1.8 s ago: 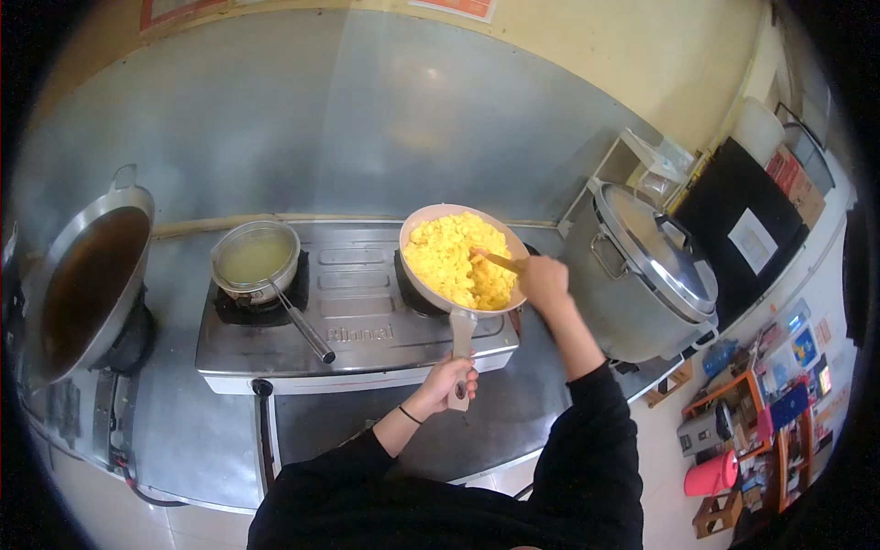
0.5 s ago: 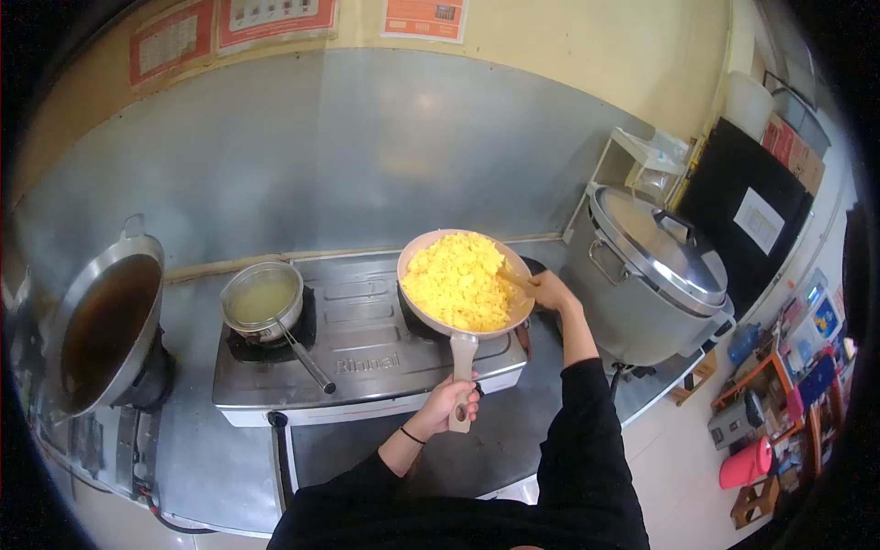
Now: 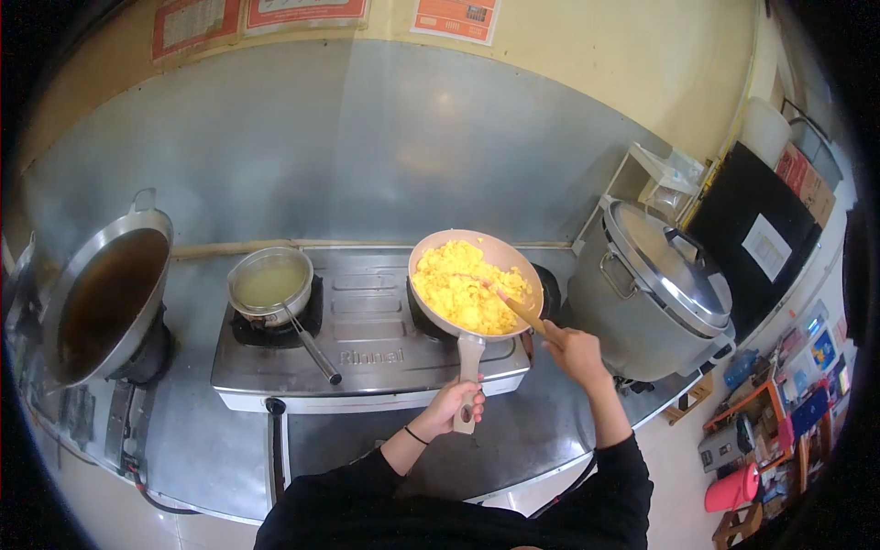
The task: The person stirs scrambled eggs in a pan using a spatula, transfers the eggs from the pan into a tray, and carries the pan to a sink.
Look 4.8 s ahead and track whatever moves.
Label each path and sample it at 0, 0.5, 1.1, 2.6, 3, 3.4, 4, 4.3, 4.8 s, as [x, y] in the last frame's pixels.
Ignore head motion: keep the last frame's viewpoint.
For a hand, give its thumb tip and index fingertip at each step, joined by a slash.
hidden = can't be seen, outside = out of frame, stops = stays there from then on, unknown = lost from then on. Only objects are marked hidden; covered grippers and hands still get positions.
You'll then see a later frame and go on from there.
pink frying pan: [474, 285] [479, 288] [481, 290] [499, 284] [494, 285] [488, 286] stops
pink spatula with wooden handle: [518, 309] [501, 310] [501, 322] [531, 275] [504, 317] [513, 320] [485, 373] [481, 379] [497, 360]
yellow scrambled eggs: [465, 287] [472, 286] [475, 285] [474, 286] [488, 283] [479, 284] stops
left hand: [477, 385]/[483, 379] [477, 383]/[483, 378] [476, 384]/[484, 377] [464, 365]/[481, 368] [480, 380]/[484, 374] [477, 380]/[481, 377] [463, 341]/[490, 364] [485, 373]/[486, 367] [472, 364]/[484, 369]
right hand: [550, 347]/[549, 325] [516, 328]/[512, 330] [516, 334]/[517, 337] [541, 304]/[541, 294] [528, 341]/[512, 306] [521, 349]/[515, 316] [454, 429]/[469, 415] [485, 409]/[488, 399] [487, 383]/[486, 385]

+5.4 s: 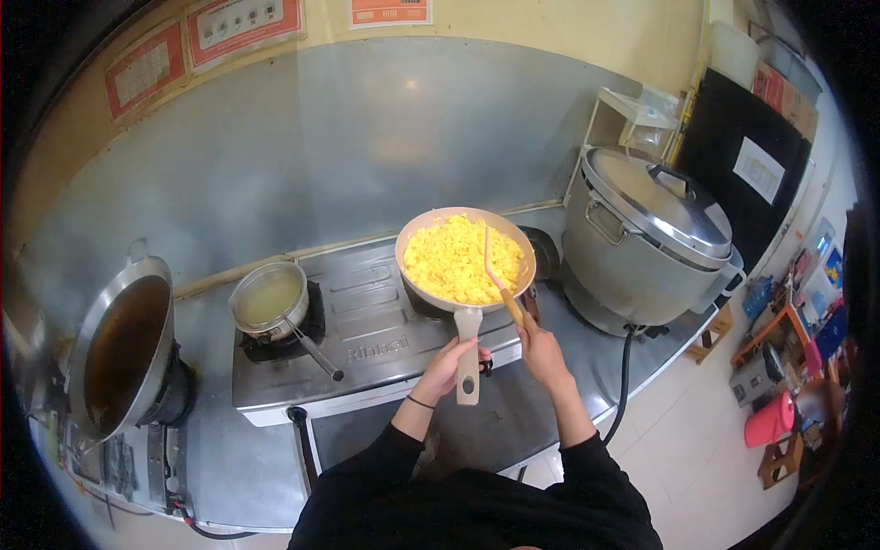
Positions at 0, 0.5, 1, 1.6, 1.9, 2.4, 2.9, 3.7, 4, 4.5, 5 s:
pink frying pan: [465, 258] [465, 260] [469, 260] [483, 280] [555, 377] outside hidden hidden hidden hidden hidden
pink spatula with wooden handle: [507, 298] [474, 361] [464, 361] [489, 387] [527, 471] outside hidden hidden hidden hidden hidden
yellow scrambled eggs: [461, 260] [461, 260] [465, 260] [475, 279] [536, 360] outside hidden hidden hidden hidden hidden
left hand: [473, 339]/[479, 339] [470, 332]/[484, 339] [477, 336]/[482, 343] [494, 364]/[491, 372] [535, 447]/[533, 453] outside unknown
right hand: [521, 327]/[525, 313] [482, 359]/[478, 344] [463, 349]/[452, 357] [478, 393]/[478, 391] [517, 483]/[512, 485] outside unknown

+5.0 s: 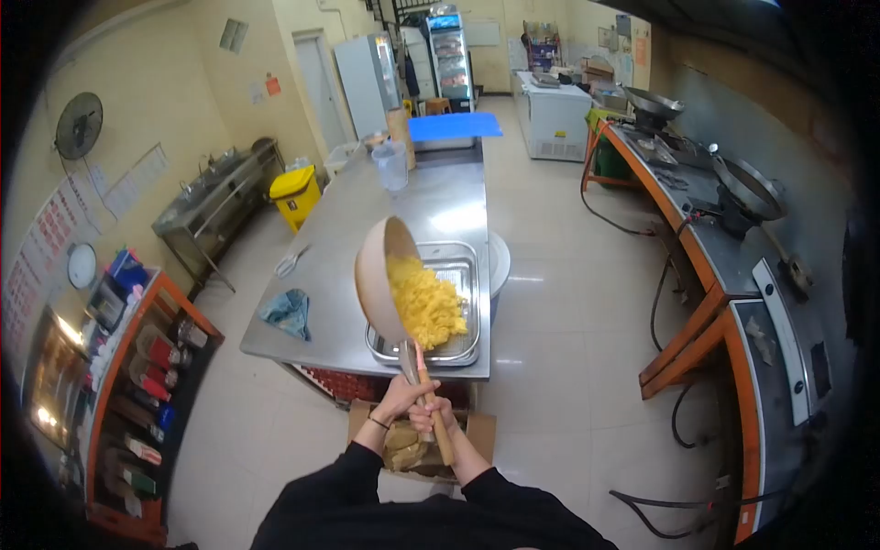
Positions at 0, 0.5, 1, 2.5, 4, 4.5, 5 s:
pink frying pan: [392, 280] [390, 257] [384, 244] [413, 234] [408, 210] [407, 224] [402, 219]
pink spatula with wooden handle: [429, 396] [415, 382] [406, 375] [492, 235] [450, 185] [450, 188] [459, 194]
yellow scrambled eggs: [425, 301] [438, 307] stops
left hand: [436, 384]/[427, 387] [421, 368]/[407, 360] [413, 362]/[397, 352] [436, 348]/[424, 339] [463, 300]/[449, 298] [461, 312]/[449, 309] [463, 305]/[450, 305]
right hand: [430, 406]/[428, 412] [416, 388]/[414, 394] [408, 382]/[405, 387] [495, 239]/[479, 229] [456, 183]/[450, 189] [451, 191]/[451, 195] [468, 197]/[451, 193]

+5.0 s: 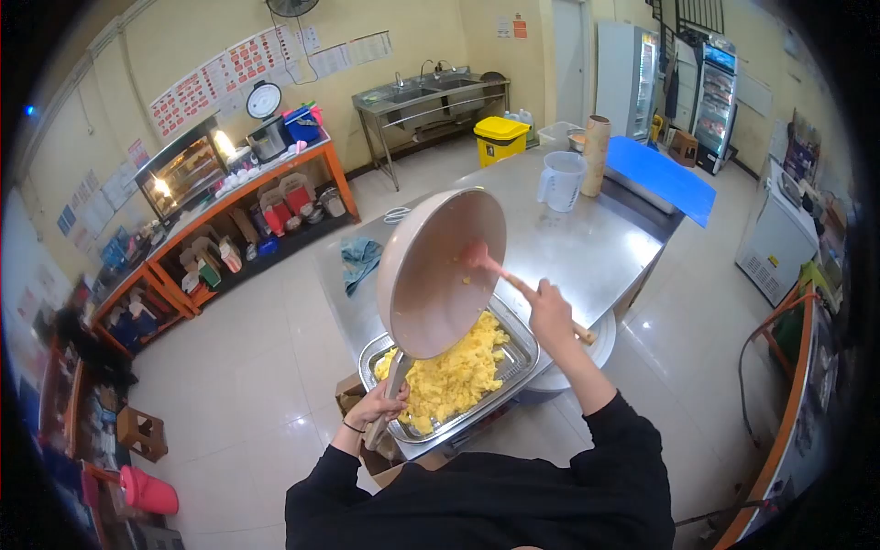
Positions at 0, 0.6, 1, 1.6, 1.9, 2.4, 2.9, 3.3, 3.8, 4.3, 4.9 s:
pink frying pan: [441, 274] [436, 284] [431, 293] [422, 292] [424, 290] [421, 287] [431, 289] [443, 294] [445, 289] [452, 293] [429, 293]
pink spatula with wooden handle: [528, 293] [506, 282] [482, 298] [509, 322] [502, 313] [494, 323] [512, 338] [513, 343] [511, 351] [522, 327] [516, 344]
left hand: [408, 405]/[399, 394] [399, 423]/[395, 406] [394, 429]/[390, 413] [391, 431]/[387, 416] [396, 431]/[386, 416] [392, 429]/[385, 413] [393, 422]/[382, 411] [396, 426]/[390, 412] [406, 423]/[395, 413] [408, 428]/[403, 413] [402, 430]/[394, 415]
right hand: [536, 304]/[521, 284] [520, 301]/[509, 280] [503, 314]/[491, 297] [523, 342]/[514, 321] [515, 338]/[511, 315] [504, 344]/[505, 321] [531, 353]/[524, 334] [528, 358]/[522, 338] [530, 379]/[526, 356] [534, 339]/[528, 321] [535, 353]/[526, 337]

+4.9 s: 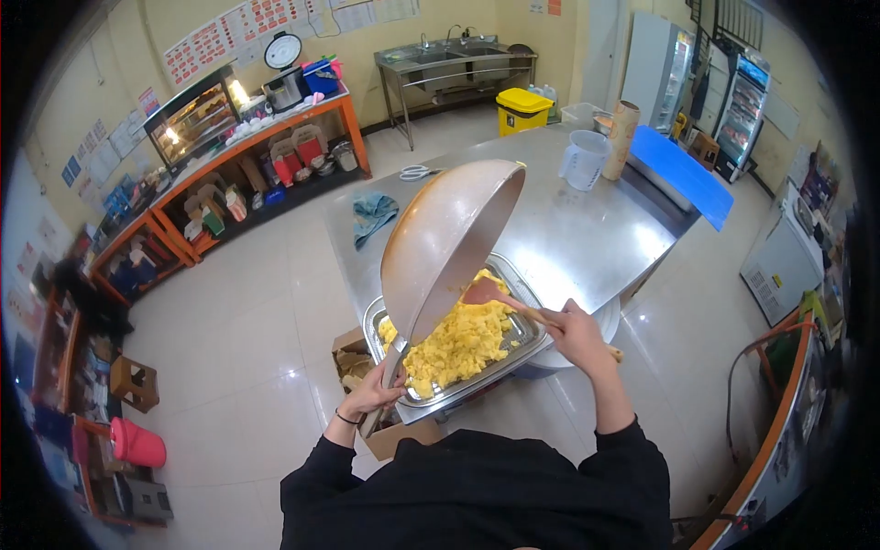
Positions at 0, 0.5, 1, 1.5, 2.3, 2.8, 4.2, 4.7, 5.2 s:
pink frying pan: [450, 252] [361, 231] [283, 274] [275, 297] [294, 287] [302, 283] [294, 291] [284, 295] [266, 330]
pink spatula with wooden handle: [533, 315] [534, 329] [503, 299] [477, 359] [509, 288] [497, 285] [529, 323] [496, 342] [453, 318]
left hand: [407, 393]/[400, 376] [389, 395]/[375, 384] [363, 424]/[346, 415] [358, 436]/[341, 428] [360, 427]/[345, 416] [364, 423]/[349, 411] [358, 426]/[344, 413] [351, 430]/[338, 417] [345, 458]/[333, 443]
right hand: [552, 326]/[544, 309] [544, 335]/[533, 328] [520, 313]/[507, 299] [497, 369]/[485, 352] [525, 301]/[508, 284] [508, 288]/[488, 279] [547, 330]/[532, 321] [517, 349]/[501, 336] [468, 326]/[452, 314]

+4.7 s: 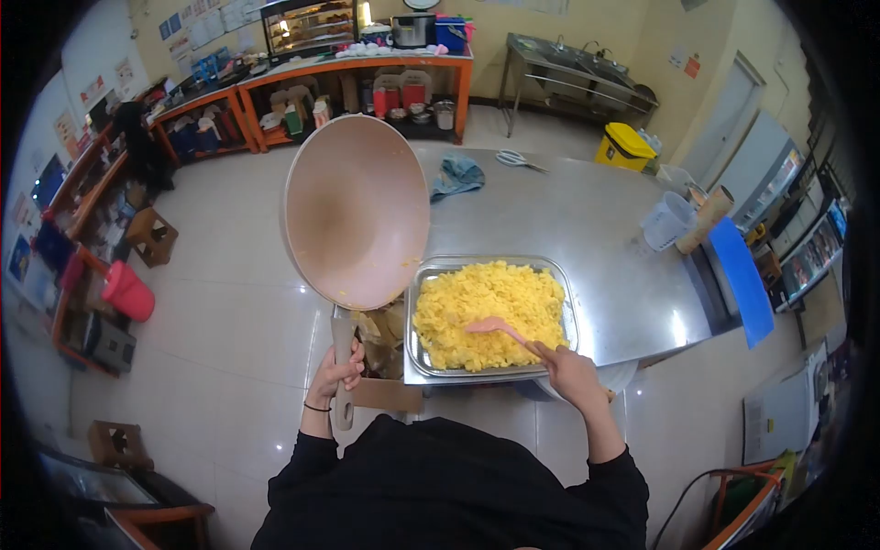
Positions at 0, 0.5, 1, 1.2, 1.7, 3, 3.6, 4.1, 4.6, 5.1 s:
pink frying pan: [357, 212] [325, 236] [302, 265] [283, 269] [229, 287] [317, 102] [438, 68] [515, 52] [567, 60] [577, 56]
pink spatula with wooden handle: [532, 346] [502, 306] [505, 365] [485, 368] [488, 351] [324, 117] [433, 75] [513, 58] [578, 66] [580, 58]
left hand: [361, 368]/[354, 350] [342, 393]/[338, 373] [332, 416]/[325, 397] [299, 419]/[296, 399] [205, 396]/[215, 390] [281, 134]/[285, 132] [402, 82]/[406, 82] [495, 63]/[498, 64] [565, 73]/[565, 76] [561, 57]/[563, 61]
right hand: [547, 362]/[539, 344] [512, 320]/[503, 302] [519, 387]/[517, 369] [503, 397]/[503, 381] [476, 382]/[494, 369] [323, 127]/[330, 115] [424, 75]/[427, 74] [494, 67]/[486, 71] [555, 74]/[557, 75] [581, 71]/[582, 71]

